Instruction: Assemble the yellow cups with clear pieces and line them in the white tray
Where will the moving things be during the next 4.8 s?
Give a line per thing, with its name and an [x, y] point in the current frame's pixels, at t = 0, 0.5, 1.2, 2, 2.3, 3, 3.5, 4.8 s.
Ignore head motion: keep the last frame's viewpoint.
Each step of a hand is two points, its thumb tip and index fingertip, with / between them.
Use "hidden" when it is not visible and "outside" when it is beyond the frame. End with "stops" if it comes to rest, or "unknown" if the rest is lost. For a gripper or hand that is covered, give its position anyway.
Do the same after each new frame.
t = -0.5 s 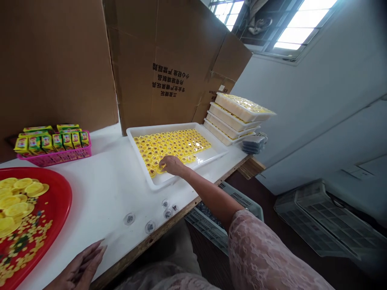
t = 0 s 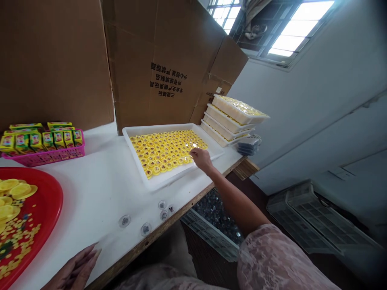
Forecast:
right hand: [191, 154]/[188, 155] [190, 194]/[190, 191] [55, 232]/[58, 234] outside outside outside outside outside

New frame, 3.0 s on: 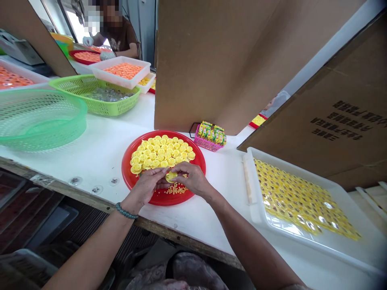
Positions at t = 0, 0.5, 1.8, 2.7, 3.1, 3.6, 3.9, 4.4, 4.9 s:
yellow cup: [171, 176] [172, 172] [173, 172] [174, 181] [177, 179] [210, 210] [213, 216] [211, 216] [204, 213]
clear plastic piece: [229, 223] [229, 223] [229, 223] [229, 223] [229, 223] [229, 223] [224, 222] [227, 221] [219, 222]
left hand: [168, 170]/[170, 170] [174, 173]/[173, 167] [173, 172]/[173, 165] [174, 177]/[174, 175] [176, 175]/[178, 173] [212, 204]/[210, 204] [216, 211]/[216, 208] [215, 212]/[213, 207] [208, 212]/[206, 206]
right hand: [171, 179]/[171, 173] [174, 178]/[171, 178] [181, 175]/[178, 173] [180, 178]/[177, 179] [192, 178]/[187, 178] [241, 224]/[237, 222] [229, 227]/[224, 228] [232, 224]/[231, 222] [228, 225]/[226, 217]

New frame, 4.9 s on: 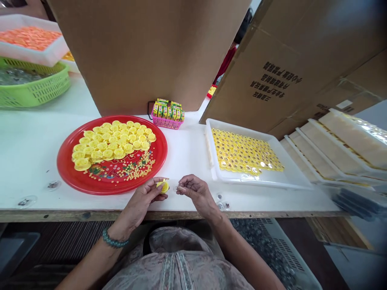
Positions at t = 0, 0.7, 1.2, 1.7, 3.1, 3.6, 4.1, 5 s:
yellow cup: [163, 186] [171, 185] [175, 186] [175, 186] [192, 189] hidden hidden hidden
clear plastic piece: [177, 189] [173, 185] [175, 186] [175, 186] [193, 188] hidden hidden hidden
left hand: [165, 184]/[166, 180] [171, 187]/[172, 175] [172, 189]/[173, 177] [177, 190]/[173, 178] [194, 196]/[187, 186] unknown
right hand: [181, 189]/[180, 184] [179, 187]/[180, 186] [178, 187]/[180, 189] [180, 188]/[179, 180] [193, 190]/[190, 188] unknown

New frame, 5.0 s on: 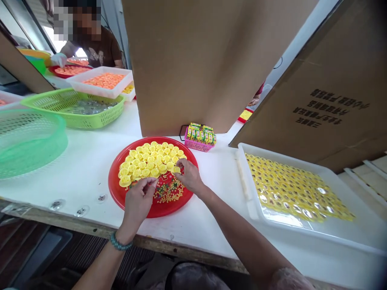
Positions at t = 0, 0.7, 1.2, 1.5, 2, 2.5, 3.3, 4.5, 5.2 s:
yellow cup: [176, 169] [164, 182] [169, 185] [172, 187] [177, 191] [176, 192] [206, 217] [216, 228] [219, 226]
left hand: [157, 182]/[157, 179] [167, 182]/[166, 177] [168, 184]/[168, 179] [172, 187]/[171, 179] [178, 189]/[178, 183] [178, 196]/[175, 187] [205, 212]/[204, 211] [218, 224]/[217, 218] [224, 229]/[221, 219]
right hand: [175, 173]/[177, 166] [171, 187]/[169, 187] [175, 185]/[172, 183] [181, 184]/[176, 183] [183, 189]/[180, 191] [223, 192]/[218, 190] [225, 232]/[220, 230] [220, 228]/[220, 223] [225, 226]/[223, 224]

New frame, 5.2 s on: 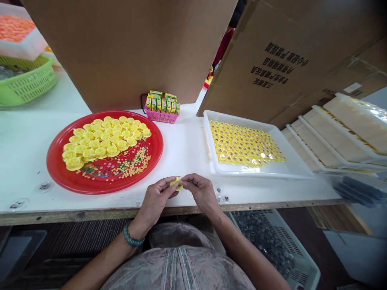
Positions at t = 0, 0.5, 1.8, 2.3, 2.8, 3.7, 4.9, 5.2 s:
yellow cup: [177, 184] [179, 182] [276, 151] hidden hidden hidden hidden hidden
clear plastic piece: [177, 183] [181, 181] [283, 150] hidden hidden hidden hidden hidden
yellow cup: hidden hidden hidden hidden hidden [129, 140] [124, 162] [142, 164]
right hand: [181, 182]/[180, 181] [184, 182]/[181, 179] [273, 146]/[271, 151] unknown

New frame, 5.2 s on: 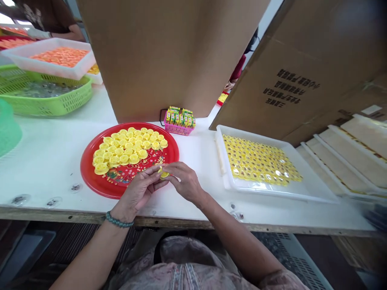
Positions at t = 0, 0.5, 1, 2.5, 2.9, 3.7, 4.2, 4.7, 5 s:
yellow cup: [164, 174] [145, 174] [148, 174] [180, 196] [178, 197] [182, 199] [186, 196] [183, 193] [183, 190]
clear plastic piece: hidden hidden hidden [201, 199] [198, 199] [205, 198] [194, 195] [187, 201] [186, 203]
left hand: [161, 173]/[164, 166] [143, 172]/[143, 166] [146, 170]/[144, 169] [181, 192]/[180, 190] [179, 192]/[178, 190] [185, 194]/[183, 192] [187, 192]/[185, 190] [183, 189]/[179, 188] [183, 186]/[179, 186]
right hand: [166, 176]/[160, 170] [160, 165]/[159, 167] [163, 167]/[161, 170] [209, 197]/[205, 195] [198, 199]/[194, 200] [214, 198]/[212, 188] [198, 194]/[197, 184] [188, 205]/[187, 193] [187, 206]/[186, 200]

